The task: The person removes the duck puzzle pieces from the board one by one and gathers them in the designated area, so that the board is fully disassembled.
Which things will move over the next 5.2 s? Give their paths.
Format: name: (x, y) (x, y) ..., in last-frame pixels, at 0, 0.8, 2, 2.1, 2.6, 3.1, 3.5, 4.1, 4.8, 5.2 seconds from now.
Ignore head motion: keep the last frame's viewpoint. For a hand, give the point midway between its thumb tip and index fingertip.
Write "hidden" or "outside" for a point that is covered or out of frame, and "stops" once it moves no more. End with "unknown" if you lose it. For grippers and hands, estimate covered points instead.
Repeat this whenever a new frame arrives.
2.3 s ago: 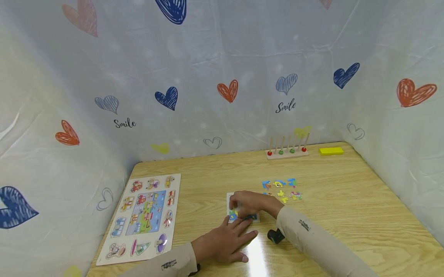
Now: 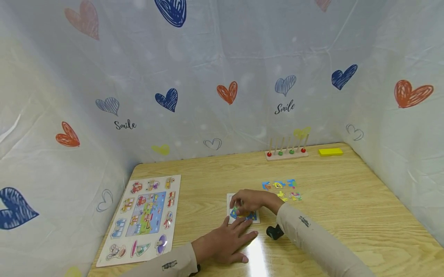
blue and green corner puzzle piece: (234, 214) (241, 201) (269, 208) (271, 209) (274, 212) stops
right hand: (232, 213) (240, 202) (267, 205) (269, 206) (272, 209) (271, 213) (272, 214) (269, 212) (252, 205) (245, 207)

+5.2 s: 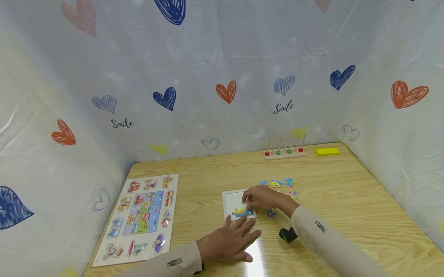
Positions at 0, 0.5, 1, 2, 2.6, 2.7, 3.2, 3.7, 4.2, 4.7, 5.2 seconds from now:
yellow and blue edge puzzle piece: (239, 212) (239, 212) (239, 212) (239, 210) (241, 207) (241, 204) (248, 195) (265, 193) (275, 196) (282, 206) (285, 209)
right hand: (244, 206) (240, 208) (238, 213) (236, 211) (239, 208) (239, 206) (244, 196) (261, 194) (273, 198) (281, 204) (286, 207)

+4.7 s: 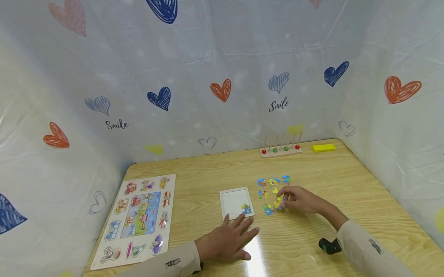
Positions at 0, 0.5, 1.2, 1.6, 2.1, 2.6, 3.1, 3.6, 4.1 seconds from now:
right hand: (278, 202) (283, 204) (283, 208) (283, 208) (276, 202) (253, 207) (246, 210) stops

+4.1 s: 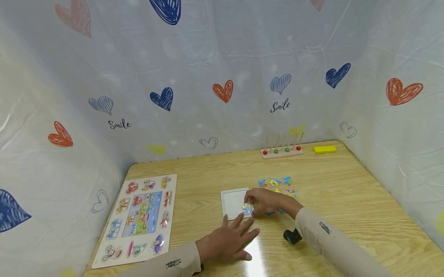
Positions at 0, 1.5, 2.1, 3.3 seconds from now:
blue and yellow corner puzzle piece: (247, 209) (268, 195) (291, 202) (299, 206)
right hand: (247, 211) (265, 195) (288, 200) (298, 205)

